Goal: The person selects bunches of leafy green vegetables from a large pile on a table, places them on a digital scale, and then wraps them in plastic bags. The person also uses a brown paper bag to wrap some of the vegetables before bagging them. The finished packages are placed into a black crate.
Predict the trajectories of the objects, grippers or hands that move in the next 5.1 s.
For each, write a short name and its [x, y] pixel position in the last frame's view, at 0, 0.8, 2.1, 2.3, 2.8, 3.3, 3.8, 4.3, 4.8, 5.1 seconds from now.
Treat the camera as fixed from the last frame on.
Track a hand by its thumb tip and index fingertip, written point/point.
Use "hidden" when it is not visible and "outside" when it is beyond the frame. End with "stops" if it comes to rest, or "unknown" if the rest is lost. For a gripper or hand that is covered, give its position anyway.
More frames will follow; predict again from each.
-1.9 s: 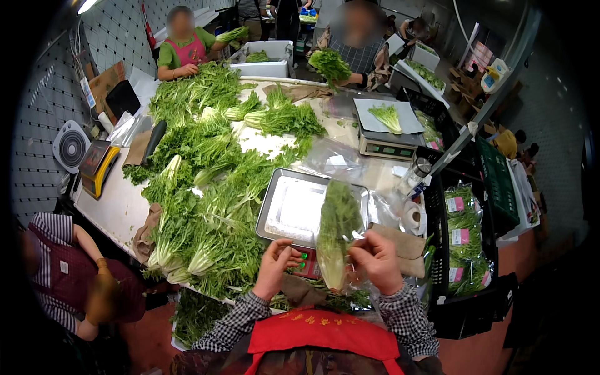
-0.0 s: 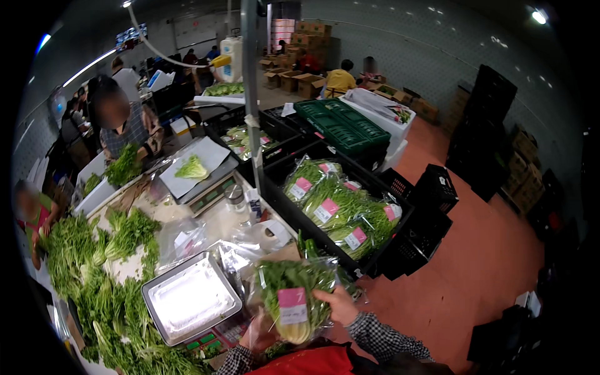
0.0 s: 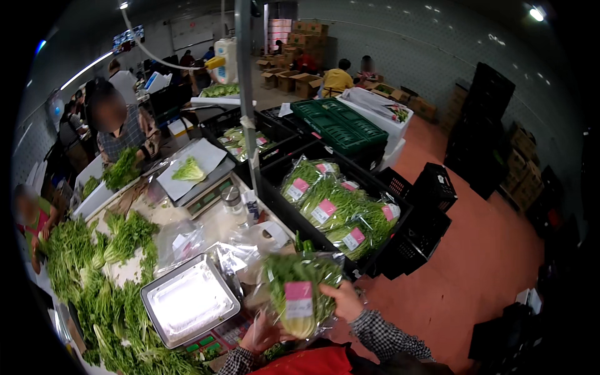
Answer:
clear bag of greens with pink label: [300, 292] [363, 229] stops
handful of loose green leaves: [148, 327] [148, 327] [148, 327] [148, 327] [148, 327] [146, 328] [107, 331] hidden outside outside
left hand: [262, 309]/[284, 311] [268, 318]/[284, 320] [230, 354]/[242, 347] [202, 364]/[210, 357] [154, 333]/[129, 323] [154, 334]/[143, 322] [108, 345]/[102, 339] unknown
right hand: [324, 282]/[319, 277] [375, 237]/[392, 224] [240, 316]/[236, 315] [217, 338]/[214, 336] [197, 354]/[194, 352] [199, 353]/[196, 350] [204, 352]/[202, 351] [207, 359]/[206, 359] [216, 371]/[214, 371] [217, 369]/[213, 368]

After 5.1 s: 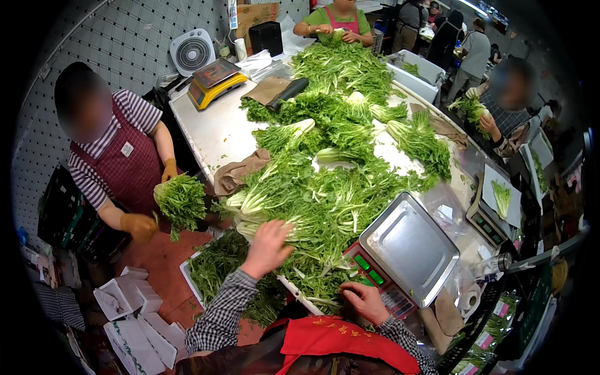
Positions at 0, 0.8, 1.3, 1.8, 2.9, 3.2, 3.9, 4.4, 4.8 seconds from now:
handful of loose green leaves: [352, 192] [369, 182] [373, 189] [346, 123] [246, 281] [246, 281] hidden hidden hidden
bushy frilly lettuce head: [264, 189] [264, 189] [264, 189] [264, 189] [264, 189] [264, 189] [276, 192] [250, 127] [268, 202]
left hand: [292, 251]/[293, 227] [354, 218]/[364, 184] [357, 203]/[364, 193] [316, 149]/[315, 122] [252, 232]/[249, 226] [255, 217]/[257, 199] [242, 208]/[244, 201] [216, 155]/[222, 146] [246, 208]/[253, 194]
right hand: [345, 293]/[343, 287] [354, 284]/[353, 278] [358, 281]/[358, 275] [355, 292]/[353, 286] [345, 294]/[342, 287] [350, 291]/[347, 286] stops

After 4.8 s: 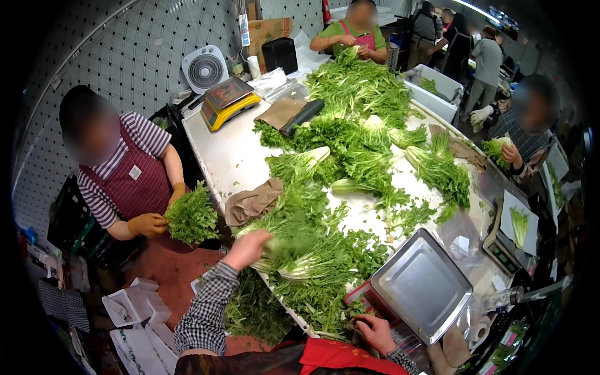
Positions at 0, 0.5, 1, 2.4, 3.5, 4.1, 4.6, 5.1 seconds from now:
slender frilly lettuce head: [362, 182] [362, 182] [366, 181] [358, 287] [353, 301] [316, 283] [377, 247] [349, 262]
left hand: [259, 240]/[267, 226] [313, 210]/[314, 196] [345, 198]/[343, 188] [347, 309]/[346, 263] [353, 312]/[356, 304] [302, 247]/[308, 250] [323, 253]/[327, 247] [348, 269]/[356, 266]
right hand: [358, 323]/[357, 318] [357, 318]/[356, 312] [364, 313]/[362, 307] [340, 308]/[341, 298] [346, 299]/[360, 279] [345, 305]/[355, 284] [379, 291]/[398, 269] [364, 301]/[379, 282]

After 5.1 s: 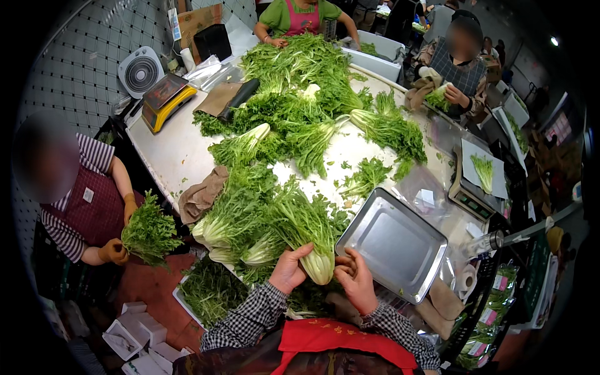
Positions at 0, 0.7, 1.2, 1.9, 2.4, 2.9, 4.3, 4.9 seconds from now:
slender frilly lettuce head: [307, 236] [311, 246] [314, 254] [305, 254] [301, 241] [321, 255] [340, 279] [357, 268]
left hand: [308, 244]/[317, 238] [309, 246]/[308, 236] [319, 258]/[314, 244] [307, 248]/[305, 238] [300, 234]/[295, 224] [282, 211]/[275, 204] [339, 294]/[355, 261] [364, 272]/[360, 257]
right hand: [333, 273]/[344, 251] [330, 274]/[334, 266] [332, 251]/[336, 248] [324, 231]/[327, 230] [330, 263]/[348, 229] [356, 284]/[347, 264] [365, 294]/[360, 268] [385, 252]/[388, 237]

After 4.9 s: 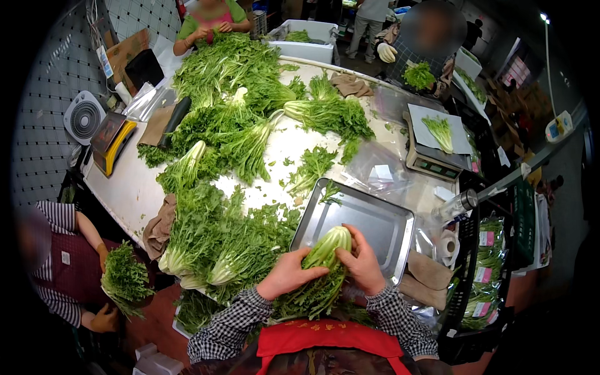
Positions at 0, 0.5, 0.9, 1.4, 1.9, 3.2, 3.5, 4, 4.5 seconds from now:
slender frilly lettuce head: [319, 267] [351, 251] [351, 254] [353, 252] [348, 253] stops
wide frilly lettuce head: [253, 148] [253, 148] [253, 148] [253, 154] [258, 191] [230, 237] [232, 235] [230, 236] [234, 232]
left hand: [325, 270]/[320, 254] [323, 219]/[318, 206] [282, 181]/[286, 174] [252, 162]/[238, 151] [242, 202]/[242, 181] [247, 262]/[252, 250] [239, 257]/[249, 245] [241, 259]/[248, 249] [247, 257]/[243, 248]
right hand: [341, 246]/[343, 228] [368, 226]/[377, 211] [374, 230]/[374, 222] [377, 229]/[375, 222] [326, 222]/[334, 182] [270, 263]/[272, 259] [275, 253]/[276, 252] [269, 258]/[270, 254] [265, 262]/[271, 258]

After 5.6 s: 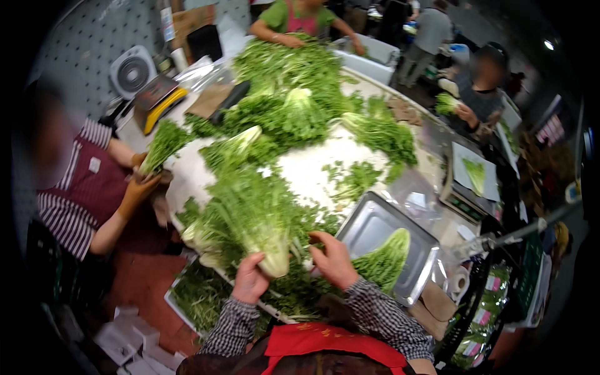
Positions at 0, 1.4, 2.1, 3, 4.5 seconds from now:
wide frilly lettuce head: [261, 228] [267, 224] [270, 220] [280, 219] [285, 227]
left hand: [258, 254]/[269, 241] [268, 244]/[287, 239] [281, 246]/[280, 238] [291, 242]/[293, 238] [282, 245]/[292, 245]
right hand: [310, 247]/[310, 236] [317, 248]/[317, 247] [297, 252]/[303, 247] [309, 253]/[315, 245] [305, 256]/[308, 254]

